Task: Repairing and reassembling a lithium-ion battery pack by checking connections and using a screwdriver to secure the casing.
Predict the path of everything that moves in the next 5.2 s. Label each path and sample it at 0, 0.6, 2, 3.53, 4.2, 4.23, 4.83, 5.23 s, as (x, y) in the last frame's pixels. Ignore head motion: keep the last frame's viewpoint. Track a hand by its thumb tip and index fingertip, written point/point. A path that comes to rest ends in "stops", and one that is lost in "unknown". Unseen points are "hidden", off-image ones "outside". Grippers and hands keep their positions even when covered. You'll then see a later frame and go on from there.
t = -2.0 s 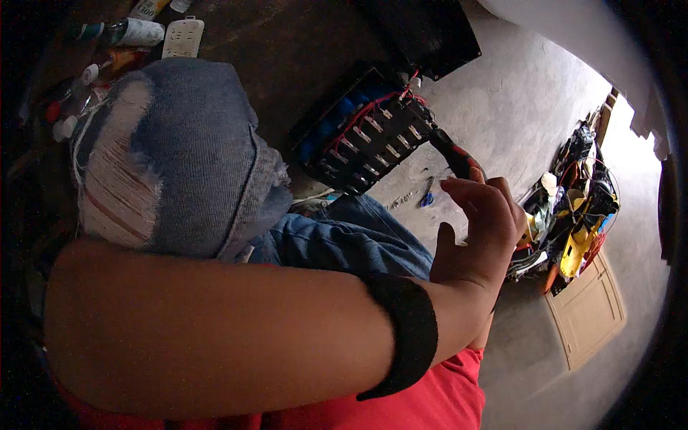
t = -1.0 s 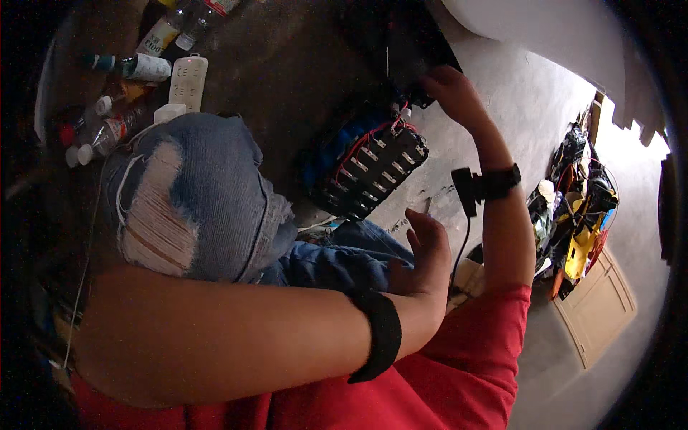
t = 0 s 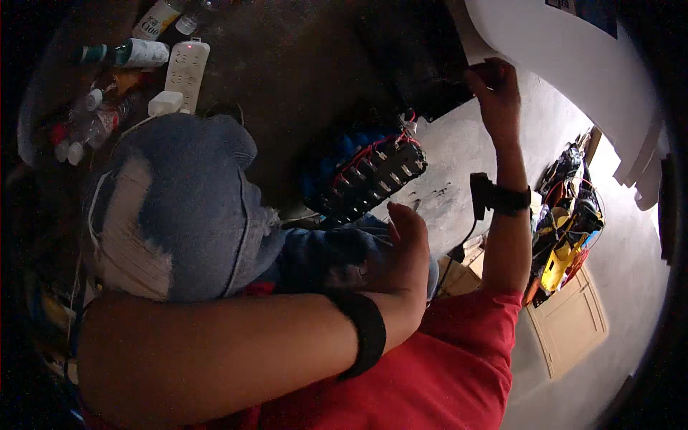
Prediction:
black and red screwdriver: (478, 74) (450, 209) (438, 206) (440, 211) (434, 210) (434, 210) (434, 213) (433, 205)
left hand: (330, 262)/(344, 242) (337, 268)/(351, 251) (355, 261)/(372, 246) (361, 255)/(377, 239) (354, 264)/(363, 254) (355, 263)/(364, 252) (356, 271)/(367, 252) (338, 268)/(370, 263)
right hand: (466, 73)/(484, 60) (454, 214)/(469, 198) (438, 207)/(455, 193) (433, 212)/(458, 195) (430, 213)/(448, 198) (430, 213)/(447, 198) (428, 215)/(445, 196) (430, 207)/(441, 193)

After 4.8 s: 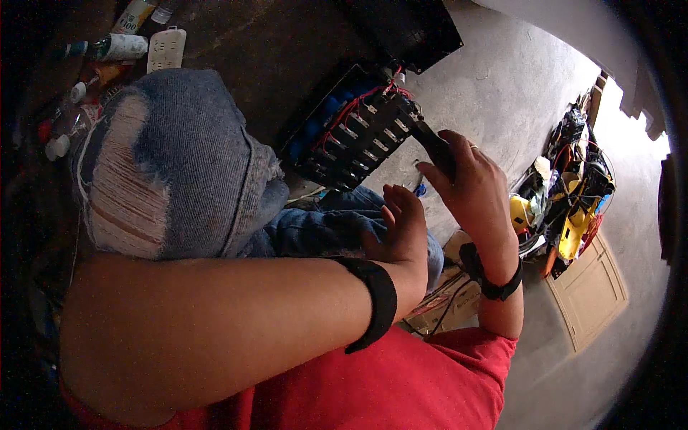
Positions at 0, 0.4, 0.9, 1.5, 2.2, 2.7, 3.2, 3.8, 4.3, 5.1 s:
black and red screwdriver: (432, 146) (430, 140) (487, 163) (425, 168) (389, 124) (384, 126) (400, 139) stops
left hand: (356, 235)/(368, 215) (335, 234)/(372, 227) (319, 229)/(336, 213) (327, 325)/(322, 300) (344, 297)/(348, 248) (412, 72)/(403, 65) (416, 62)/(403, 63) (402, 28)/(396, 33) (375, 59)/(366, 65) (382, 76)/(373, 76)
right hand: (428, 158)/(444, 136) (429, 150)/(439, 135) (486, 179)/(496, 165) (429, 177)/(423, 172) (383, 142)/(394, 136) (375, 147)/(390, 141) (434, 170)/(440, 161) (469, 125)/(470, 115) (419, 124)/(414, 117) (391, 163)/(388, 156)

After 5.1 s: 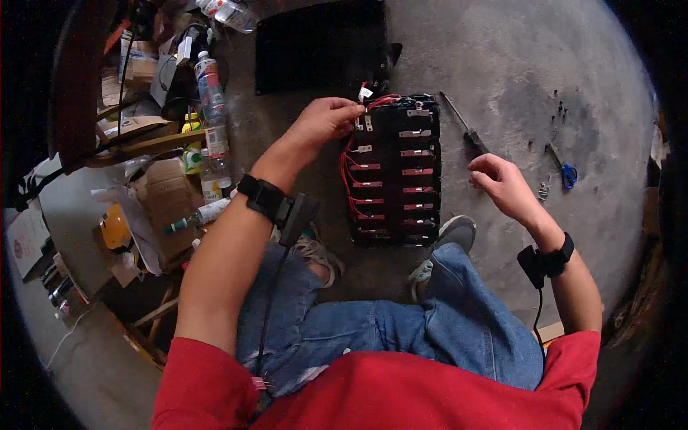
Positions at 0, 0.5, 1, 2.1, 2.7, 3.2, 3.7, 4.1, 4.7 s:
black and red screwdriver: (471, 135) (471, 135) (472, 137) (472, 136) (519, 88) (454, 109) (443, 110) (415, 114) (416, 111)
left hand: (363, 109)/(364, 114) (358, 115)/(359, 113) (357, 116)/(355, 119) (355, 111)/(358, 117) (363, 124)/(361, 120) stops
right hand: (475, 176)/(472, 169) (478, 176)/(475, 170) (479, 144)/(483, 129) (477, 151)/(485, 133) (549, 111)/(556, 84) (505, 117)/(500, 92) (497, 116)/(490, 92) (468, 112)/(447, 84) (454, 110)/(455, 76)

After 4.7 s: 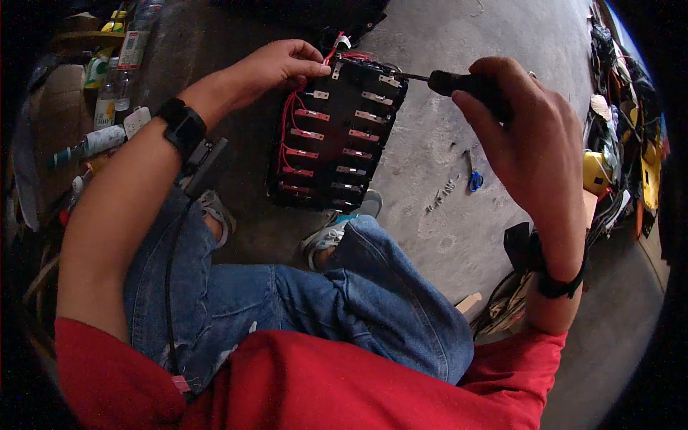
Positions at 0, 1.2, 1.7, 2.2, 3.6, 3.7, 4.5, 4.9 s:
black and red screwdriver: (449, 84) (266, 79) (251, 78) (250, 79) outside outside (437, 106) (414, 106)
black plastic battery cover: (306, 10) (306, 10) (306, 10) (306, 10) (306, 10) (306, 10) outside outside
left hand: (327, 71)/(322, 65) (319, 85)/(319, 71) (319, 83)/(320, 71) (322, 75)/(319, 70) (305, 39)/(303, 53) (301, 35)/(299, 51) outside/(258, 21) (262, 13)/(269, 17)
right hand: (470, 99)/(483, 75) (420, 110)/(413, 76) (424, 115)/(395, 84) (429, 118)/(387, 105) (485, 89)/(465, 51) (497, 91)/(491, 50) (429, 144)/(438, 125) (436, 126)/(445, 110)

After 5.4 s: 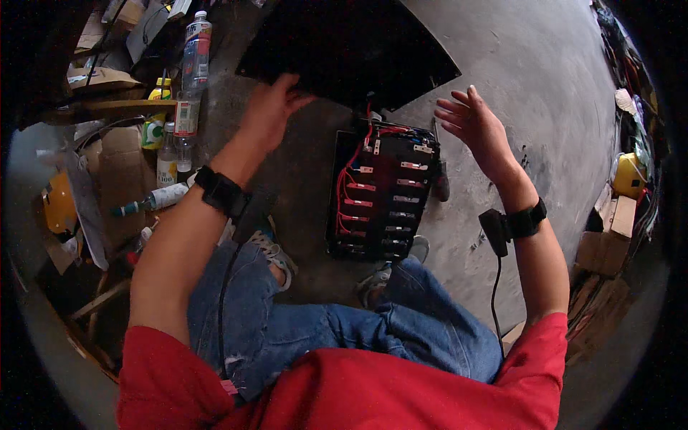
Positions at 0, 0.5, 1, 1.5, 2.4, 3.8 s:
black plastic battery cover: (349, 48) (383, 68) (425, 176) (431, 204) (414, 219) (395, 223)
left hand: (295, 78)/(298, 73) (292, 111)/(295, 80) (344, 162)/(335, 81) (327, 216)/(324, 156) (323, 235)/(337, 217) (345, 229)/(328, 196)
right hand: (473, 90)/(450, 94) (481, 88)/(448, 91) (476, 101)/(441, 102) (475, 111)/(432, 116) (452, 132)/(428, 127) (445, 139)/(432, 125)

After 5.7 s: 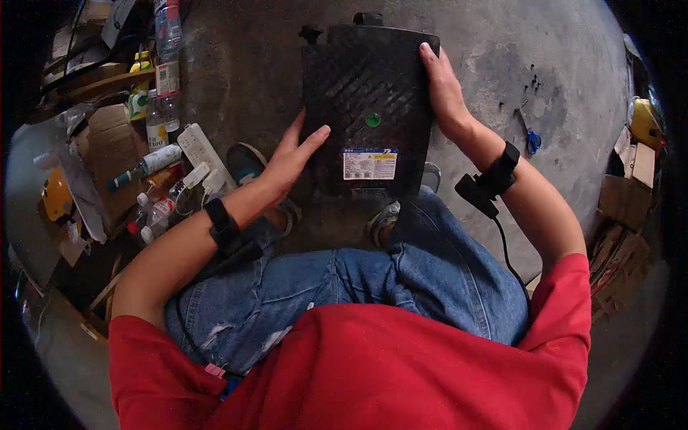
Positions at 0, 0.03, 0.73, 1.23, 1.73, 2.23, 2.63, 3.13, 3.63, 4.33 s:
black plastic battery cover: (369, 116) (369, 116) (373, 113) (380, 112) (380, 113) (373, 104) (367, 99) (372, 98) (364, 102) (350, 111)
battery pack with red wires: hidden hidden hidden hidden (369, 32) (371, 48) (367, 42) (393, 54) (396, 57) (391, 92)
left hand: (325, 126)/(301, 114) (326, 126)/(301, 112) (329, 117)/(317, 112) (341, 111)/(317, 89) (348, 91)/(322, 69) (350, 84)/(321, 65) (331, 75)/(311, 52) (350, 59)/(332, 37) (341, 49)/(330, 37) (331, 39)/(305, 44)
right hand: (425, 44)/(416, 40) (424, 44)/(416, 41) (425, 51)/(412, 56) (431, 56)/(418, 67) (437, 43)/(434, 41) (430, 52)/(432, 44) (403, 61)/(425, 45) (392, 104)/(414, 76) (388, 91)/(408, 71) (380, 197)/(373, 190)

